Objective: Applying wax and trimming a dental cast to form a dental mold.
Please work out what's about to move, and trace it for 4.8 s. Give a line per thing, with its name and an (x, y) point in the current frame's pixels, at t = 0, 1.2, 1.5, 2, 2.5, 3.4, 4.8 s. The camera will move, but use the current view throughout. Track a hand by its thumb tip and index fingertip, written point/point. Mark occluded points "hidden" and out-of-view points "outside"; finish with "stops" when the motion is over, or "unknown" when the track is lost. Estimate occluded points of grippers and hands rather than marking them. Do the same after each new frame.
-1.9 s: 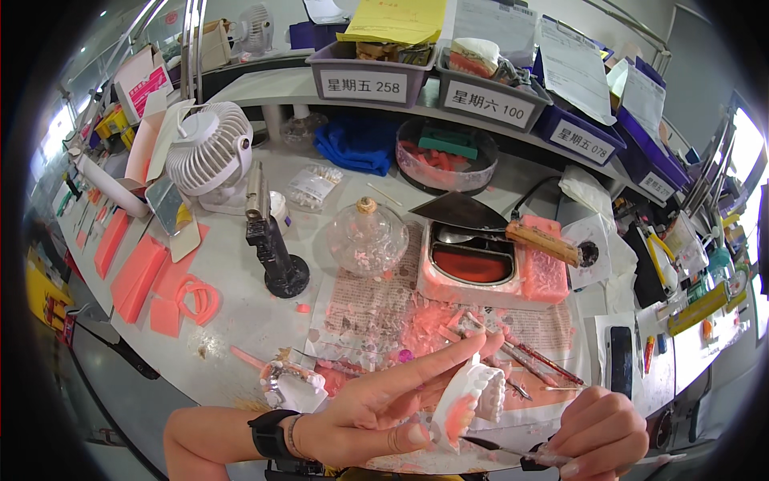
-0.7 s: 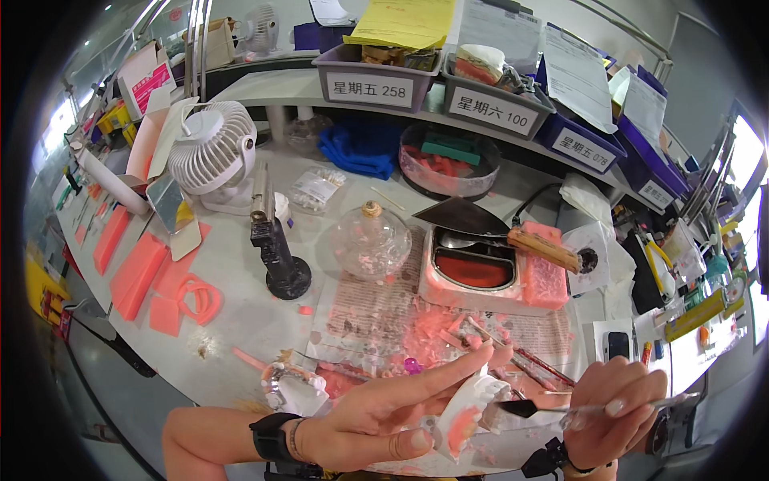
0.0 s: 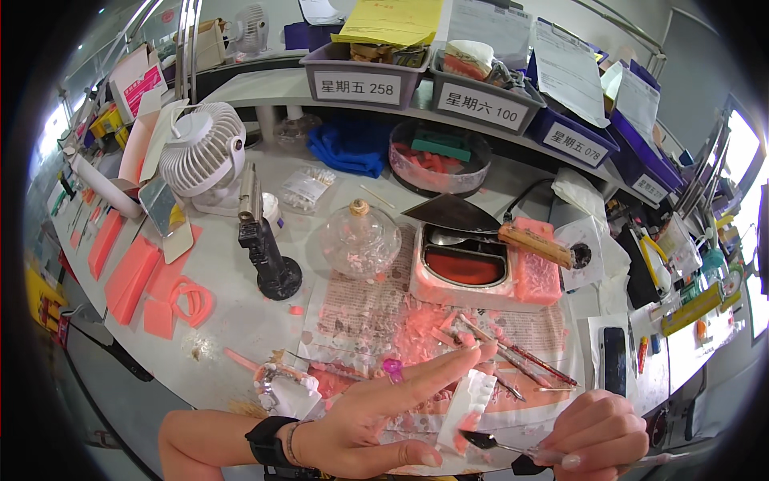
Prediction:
white horseshoe dental cast with pink wax: (466, 409) (453, 391) (454, 396) (456, 395) (449, 382) (451, 375) (451, 384)
metal wax spatula: (562, 456) (562, 405) (560, 389) (602, 348) (561, 320) (540, 298) (572, 357)
left hand: (442, 465)/(465, 350) (443, 463)/(441, 337) (439, 462)/(437, 339) (439, 461)/(435, 328) (372, 333)/(451, 348) (437, 419)/(446, 347) (413, 389)/(444, 379)
right hand: outside/(580, 455) (615, 408)/(579, 398) (619, 374)/(573, 378) (647, 353)/(606, 346) (563, 313)/(544, 309) (529, 296)/(523, 290) (602, 344)/(571, 356)

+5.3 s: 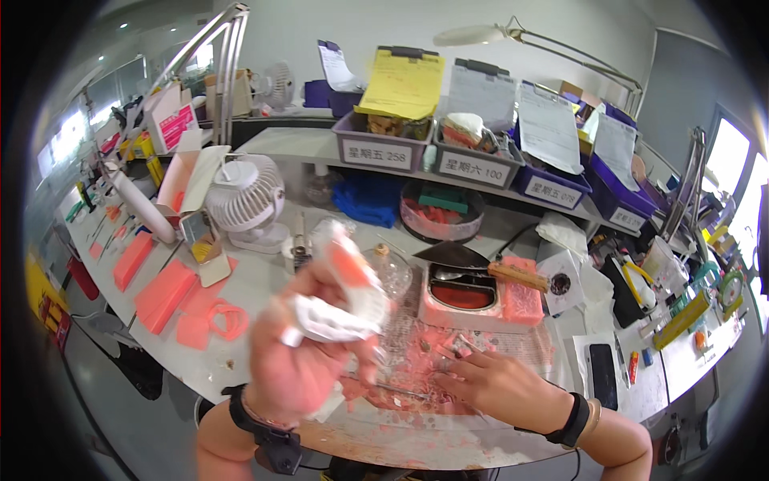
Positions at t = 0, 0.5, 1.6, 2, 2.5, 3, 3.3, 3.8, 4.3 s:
white horseshoe dental cast with pink wax: (342, 292) (272, 250) (315, 274) (318, 275) (263, 253) (254, 264) (250, 265) (255, 279) (255, 279)
dental cast with metal framework: (324, 403) (324, 403) (324, 403) (324, 403) (324, 403) (324, 403) (324, 403) (324, 403) (312, 393)
metal wax spatula: (452, 368) hidden hidden hidden hidden hidden hidden (446, 367) (601, 301)
black butane torch: (300, 250) (323, 276) (416, 294) (395, 312) (350, 284) (321, 258) stops
left hand: (257, 289)/(348, 278) (233, 229)/(264, 250) (281, 250)/(323, 271) (284, 261)/(323, 270) (235, 247)/(271, 244) (239, 260)/(249, 254) (232, 253)/(245, 254) (215, 304)/(227, 282) (315, 426)/(302, 373)
right hand: (470, 395)/(445, 378) (306, 280)/(325, 256) (425, 231)/(395, 277) (399, 278)/(378, 300) (380, 243)/(335, 265) (310, 249)/(324, 241) (366, 363)/(360, 317) (468, 406)/(484, 392) (620, 301)/(620, 303)

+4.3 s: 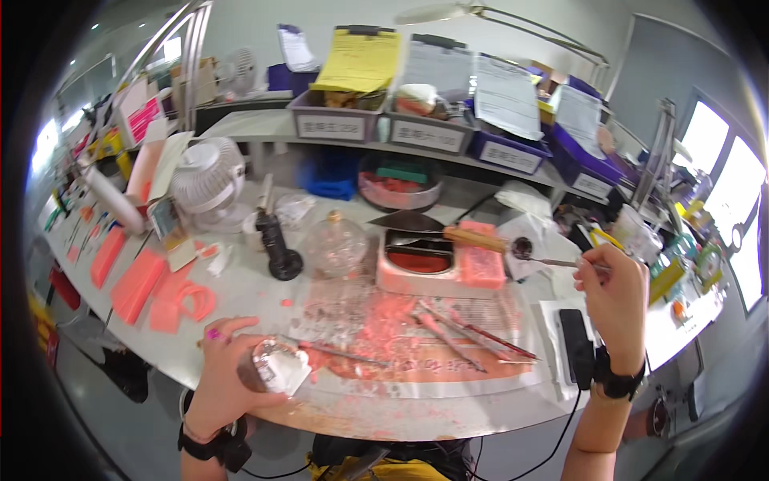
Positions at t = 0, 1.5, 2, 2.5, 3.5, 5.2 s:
dental cast with metal framework: (280, 367) (390, 317) (388, 322) (386, 327) (386, 333) (388, 359)
metal wax spatula: (567, 263) (560, 250) (501, 272) (523, 290) (493, 319) (499, 327)
left hand: (286, 401)/(269, 347) (379, 390)/(425, 318) (371, 351)/(399, 333) (361, 350)/(399, 336) (363, 339)/(393, 339) (374, 416)/(409, 349)
right hand: (587, 263)/(588, 266) (551, 243)/(543, 248) (505, 266)/(496, 269) (535, 279)/(524, 288) (516, 306)/(501, 319) (530, 307)/(518, 326)

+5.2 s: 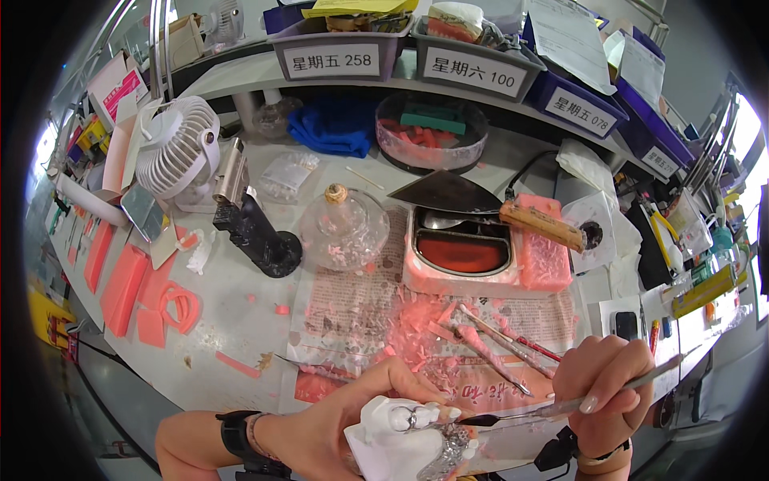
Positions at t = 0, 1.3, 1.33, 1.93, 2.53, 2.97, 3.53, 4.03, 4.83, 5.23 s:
dental cast with metal framework: (408, 443) (437, 419) (438, 420) (440, 429) stops
metal wax spatula: (577, 404) (533, 399) (533, 401) (532, 429) (522, 442) (599, 357) (539, 398) (534, 418) stops
left hand: outside/(438, 397) (426, 474)/(443, 362) (426, 475)/(444, 361) outside/(447, 372) outside/(448, 375) outside/(446, 376) outside/(451, 375) outside/(459, 375) outside/(461, 374) outside/(459, 373)
right hand: (633, 398)/(597, 394) (580, 391)/(553, 386) (580, 395)/(552, 388) (557, 466)/(538, 430) (518, 480)/(521, 456) (575, 355)/(558, 351) (582, 395)/(558, 387) (571, 423)/(553, 401) (569, 428)/(552, 405) (570, 431)/(553, 411)

